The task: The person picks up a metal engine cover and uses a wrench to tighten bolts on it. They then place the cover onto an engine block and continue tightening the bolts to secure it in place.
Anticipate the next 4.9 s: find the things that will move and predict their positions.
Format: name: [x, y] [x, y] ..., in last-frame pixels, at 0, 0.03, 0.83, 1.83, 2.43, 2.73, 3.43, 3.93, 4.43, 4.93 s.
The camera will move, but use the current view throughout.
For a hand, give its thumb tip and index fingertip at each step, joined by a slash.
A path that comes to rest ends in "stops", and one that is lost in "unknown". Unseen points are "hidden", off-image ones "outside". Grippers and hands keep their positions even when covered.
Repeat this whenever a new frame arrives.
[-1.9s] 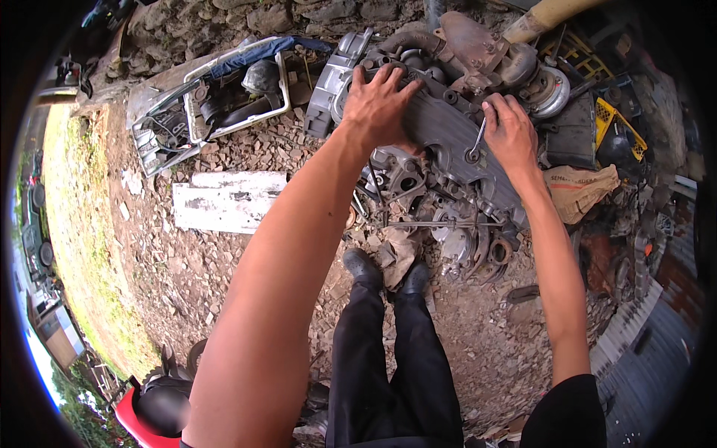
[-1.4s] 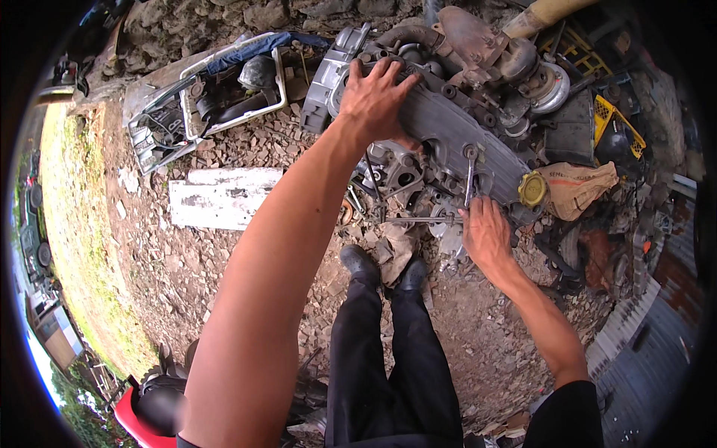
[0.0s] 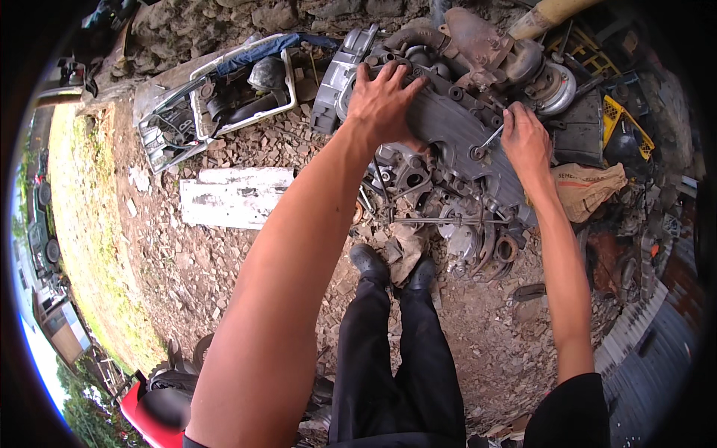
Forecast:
silver combination wrench: [493, 137] [497, 141] [498, 146] [482, 181] [498, 160] [454, 169] [469, 138] [493, 147] [481, 174] [478, 177]
right hand: [505, 114]/[513, 112] [513, 122]/[521, 120] [518, 133]/[523, 134] [476, 210]/[487, 208] [516, 165]/[523, 166] [435, 191]/[450, 187] [466, 123]/[442, 108] [523, 163]/[513, 138] [485, 219]/[485, 180] [454, 105]/[458, 98]

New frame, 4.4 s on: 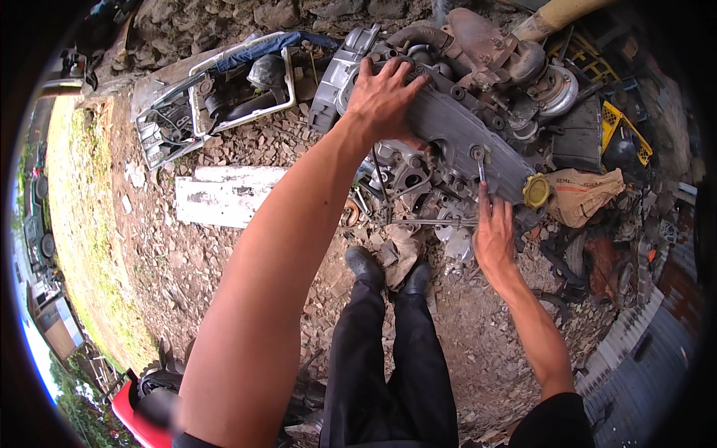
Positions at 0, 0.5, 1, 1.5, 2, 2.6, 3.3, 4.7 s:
silver combination wrench: [482, 175] [479, 178] [476, 181] [491, 133] [456, 164] [496, 172] [461, 164] [490, 178]
right hand: [485, 221]/[486, 180] [457, 103]/[460, 97] [472, 209]/[482, 206] [502, 106]/[507, 106] [430, 184]/[446, 173] [503, 193]/[514, 193] [433, 183]/[446, 170] [497, 198]/[505, 202]

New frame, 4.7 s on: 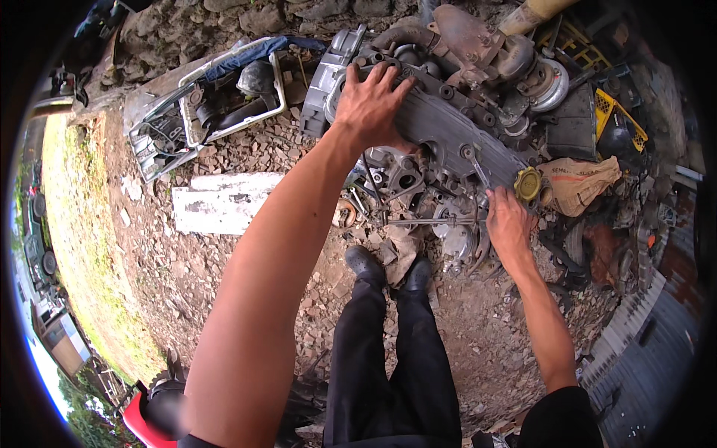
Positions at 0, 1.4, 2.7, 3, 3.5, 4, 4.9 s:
silver combination wrench: [479, 174] hidden hidden [472, 133] [485, 160] [471, 176] [444, 165]
left hand: [409, 150]/[411, 74] [407, 143]/[409, 71] [413, 109]/[402, 76] [409, 109]/[399, 75] [412, 114]/[403, 79] [412, 114]/[401, 81] [374, 84]/[343, 77]
right hand: [488, 193]/[496, 197] [440, 107]/[441, 96] [418, 131]/[431, 126] [482, 106]/[487, 103] [503, 169]/[505, 159] [473, 190]/[485, 195] [427, 187]/[437, 185]

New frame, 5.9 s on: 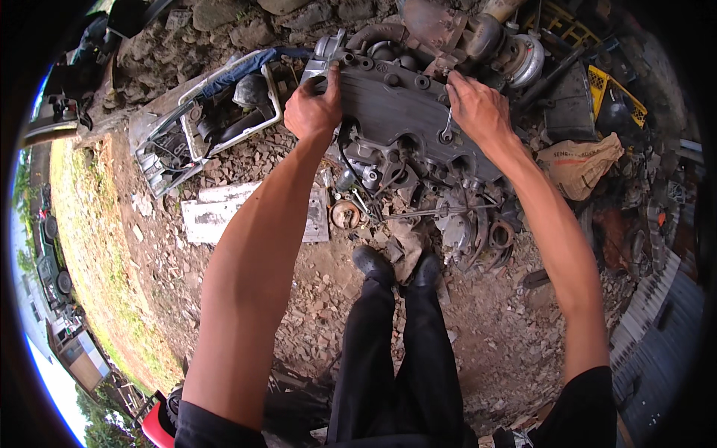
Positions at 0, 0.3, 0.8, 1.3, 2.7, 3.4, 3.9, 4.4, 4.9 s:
silver combination wrench: [449, 119] [471, 143] [467, 149] [459, 161] [435, 151] hidden hidden hidden hidden
left hand: [338, 68]/[314, 82] [340, 68]/[317, 83] [337, 70]/[321, 83] [339, 70]/[322, 84] [335, 72]/[321, 84] [339, 81]/[328, 89] [340, 88]/[331, 92] [348, 106]/[337, 99] [348, 108]/[335, 98]
right hand: [450, 85]/[454, 77] [486, 155]/[497, 151] [471, 159]/[486, 160] [457, 169]/[471, 181] [426, 148]/[420, 174] [462, 84]/[456, 111] [387, 80]/[394, 79] [372, 99]/[378, 92] [371, 97]/[376, 93]

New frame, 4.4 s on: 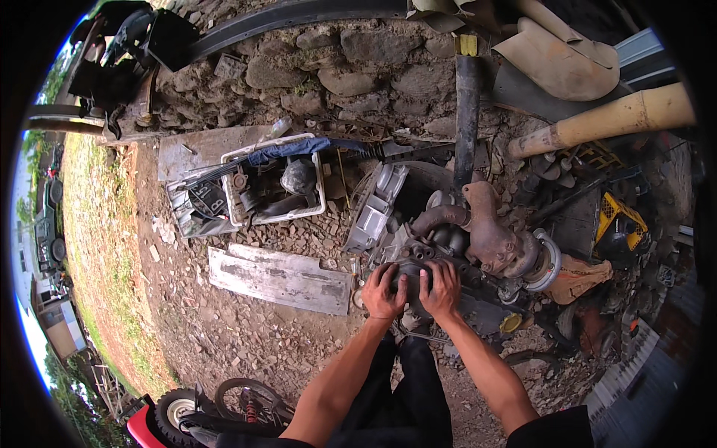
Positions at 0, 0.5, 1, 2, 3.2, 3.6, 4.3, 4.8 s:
silver combination wrench: hidden hidden hidden hidden hidden [416, 216] [445, 324] [459, 320]
left hand: [405, 274]/[397, 264] [404, 276]/[396, 263] [398, 284]/[396, 273] [421, 164]/[422, 161] [406, 153]/[401, 150] [415, 226]/[415, 219] [439, 306]/[464, 279] [435, 303]/[463, 276]
right hand: [423, 272]/[428, 263] [424, 271]/[427, 263] [425, 241]/[445, 235] [421, 198]/[433, 190] [414, 193]/[427, 195] [431, 216]/[424, 215] [442, 332]/[442, 328] [457, 320]/[462, 319]

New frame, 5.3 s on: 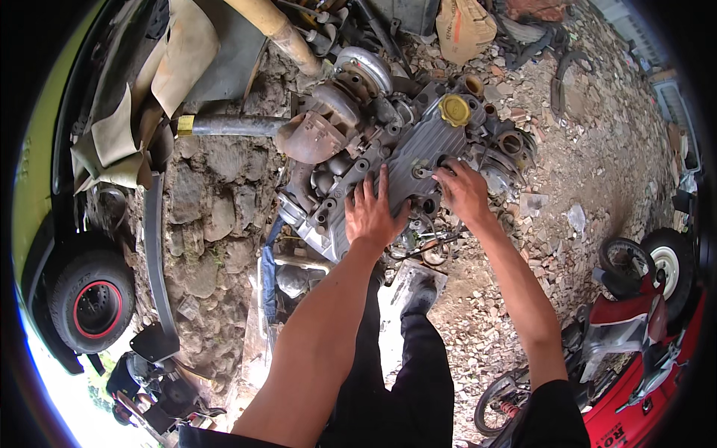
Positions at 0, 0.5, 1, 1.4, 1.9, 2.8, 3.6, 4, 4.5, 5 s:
silver combination wrench: [435, 174] [429, 183] [424, 185] [427, 185] [430, 184] [430, 184] [449, 147] [441, 170] stops
right hand: [442, 180]/[436, 172] [429, 182]/[438, 183] [425, 183]/[433, 198] [426, 192]/[434, 195] [431, 196]/[440, 195] [431, 188]/[435, 193] [450, 146]/[452, 145] [447, 169]/[440, 162] [441, 171]/[442, 164] [434, 175]/[446, 170]

